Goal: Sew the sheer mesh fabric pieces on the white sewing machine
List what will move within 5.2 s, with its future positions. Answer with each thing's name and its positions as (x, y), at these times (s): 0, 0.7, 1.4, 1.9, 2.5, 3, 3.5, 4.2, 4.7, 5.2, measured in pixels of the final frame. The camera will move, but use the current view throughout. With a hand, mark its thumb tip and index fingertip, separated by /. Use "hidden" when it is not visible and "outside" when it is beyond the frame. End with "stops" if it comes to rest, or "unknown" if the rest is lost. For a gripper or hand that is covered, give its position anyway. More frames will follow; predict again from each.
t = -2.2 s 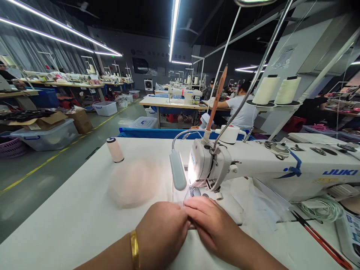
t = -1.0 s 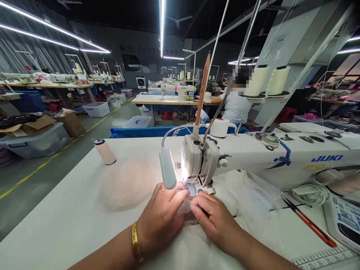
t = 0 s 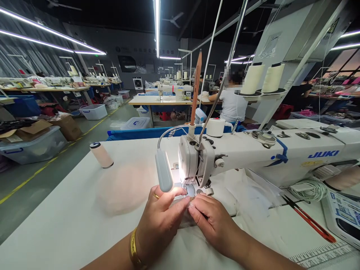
sheer pale pink mesh piece: (188, 225) (189, 228) (195, 231) (190, 229) (192, 219) (191, 218) (190, 216) (190, 214) (190, 212) (188, 211)
left hand: (177, 201)/(191, 198) (180, 202)/(188, 206) (182, 207)/(183, 214) (185, 207)/(183, 220) (183, 205)/(187, 210) (182, 207)/(186, 210) (179, 212)/(186, 217) (180, 210)/(185, 220) (179, 211)/(185, 221) (180, 205)/(184, 215)
right hand: (192, 205)/(202, 220) (194, 208)/(191, 208) (194, 202)/(197, 206) (197, 212)/(197, 220) (197, 201)/(189, 202) (198, 203)/(189, 203) (195, 227)/(198, 225) (198, 217)/(198, 223) (199, 216)/(201, 225) (198, 209)/(198, 219)

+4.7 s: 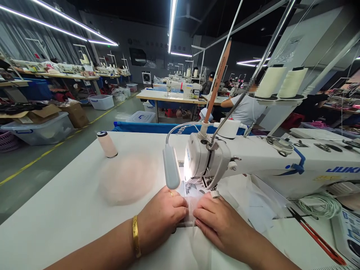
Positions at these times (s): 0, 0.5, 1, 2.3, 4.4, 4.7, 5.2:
sheer pale pink mesh piece: (191, 211) (189, 210) (188, 209) (186, 205) (193, 192) (187, 194) (189, 199)
left hand: (180, 209)/(185, 220) (181, 203)/(184, 213) (181, 198)/(185, 207) (182, 192)/(183, 199) (181, 209)/(180, 213) (181, 209)/(178, 209) (180, 207)/(186, 213)
right hand: (199, 217)/(201, 226) (200, 209)/(198, 219) (199, 208)/(192, 212) (200, 202)/(190, 201) (211, 186)/(210, 186) (211, 191)/(209, 197) (205, 206)/(193, 208)

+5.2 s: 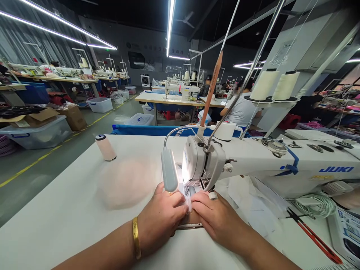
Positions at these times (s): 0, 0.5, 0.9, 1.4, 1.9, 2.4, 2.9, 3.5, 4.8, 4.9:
sheer pale pink mesh piece: (188, 201) (187, 201) (187, 201) (188, 201) (187, 201) (186, 197) (189, 192) (176, 194) (119, 185) (121, 184)
left hand: (179, 209)/(184, 215) (179, 208)/(185, 217) (180, 209)/(186, 217) (181, 209)/(186, 216) (180, 211)/(185, 221) (178, 207)/(183, 213) (180, 197)/(184, 205) (169, 199)/(167, 206) (103, 160)/(107, 156) (103, 159)/(107, 155)
right hand: (203, 208)/(191, 210) (203, 208)/(190, 210) (204, 209)/(188, 208) (205, 209)/(188, 207) (201, 209)/(189, 212) (202, 205)/(189, 202) (198, 199)/(187, 189) (207, 210)/(201, 220) (133, 162)/(140, 159) (134, 161)/(140, 156)

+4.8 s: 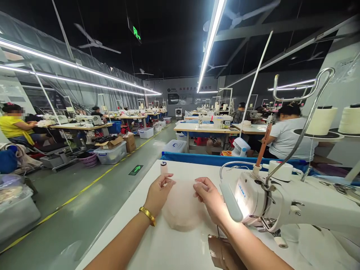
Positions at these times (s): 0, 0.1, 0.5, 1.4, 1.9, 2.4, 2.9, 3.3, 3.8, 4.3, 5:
left hand: (176, 180)/(173, 176) (174, 179)/(172, 175) (168, 182)/(166, 175) outside outside outside (258, 252)/(248, 255) (260, 247)/(251, 258) (258, 250)/(248, 250) (258, 254)/(246, 253) (256, 249)/(247, 260)
right hand: (194, 184)/(195, 183) (193, 183)/(194, 180) (196, 193)/(193, 179) outside outside/(280, 235) outside (272, 266)/(271, 268) (255, 245)/(257, 254) (256, 248)/(261, 259) (257, 251)/(264, 264) (257, 250)/(264, 262)

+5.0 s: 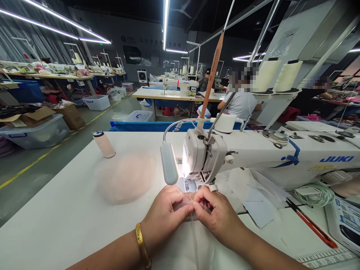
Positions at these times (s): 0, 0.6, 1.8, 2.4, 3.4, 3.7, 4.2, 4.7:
sheer pale pink mesh piece: (193, 227) (194, 225) (192, 208) (191, 195) (191, 212) (192, 208) (190, 199) (191, 203)
left hand: (192, 204)/(183, 215) (188, 200)/(186, 214) (191, 229)/(189, 209) (180, 204)/(181, 203) (188, 213)/(190, 224) (188, 205)/(191, 214) (186, 198)/(190, 206) (183, 206)/(186, 218)
right hand: (194, 203)/(198, 210) (195, 196)/(195, 200) (199, 199)/(191, 198) (202, 195)/(197, 201) (203, 219)/(200, 224) (203, 211)/(202, 218) (197, 203)/(190, 203) (203, 205)/(206, 218)

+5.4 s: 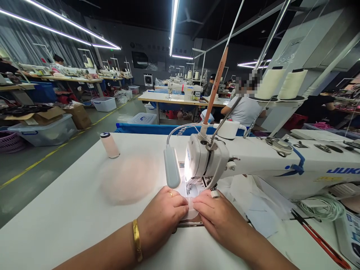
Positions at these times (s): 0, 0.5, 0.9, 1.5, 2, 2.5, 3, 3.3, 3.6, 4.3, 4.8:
sheer pale pink mesh piece: (191, 207) (190, 201) (190, 197) (185, 210) (192, 214) (192, 211) (191, 208) (190, 206) (190, 204) (189, 190) (186, 195)
left hand: (182, 208)/(188, 217) (182, 200)/(184, 207) (180, 198)/(183, 204) (192, 219)/(176, 211) (186, 212)/(186, 220) (187, 209)/(188, 214) (185, 215)/(188, 226) (182, 211)/(186, 222) (181, 209)/(185, 220) (181, 195)/(184, 200) (180, 199)/(177, 205)
right hand: (202, 208)/(195, 217) (204, 203)/(193, 206) (204, 200)/(193, 200) (196, 213)/(187, 212) (202, 210)/(202, 221) (198, 207)/(195, 213) (205, 217)/(192, 220) (204, 214)/(196, 221) (203, 211)/(191, 213) (202, 198)/(190, 192) (199, 203)/(188, 205)

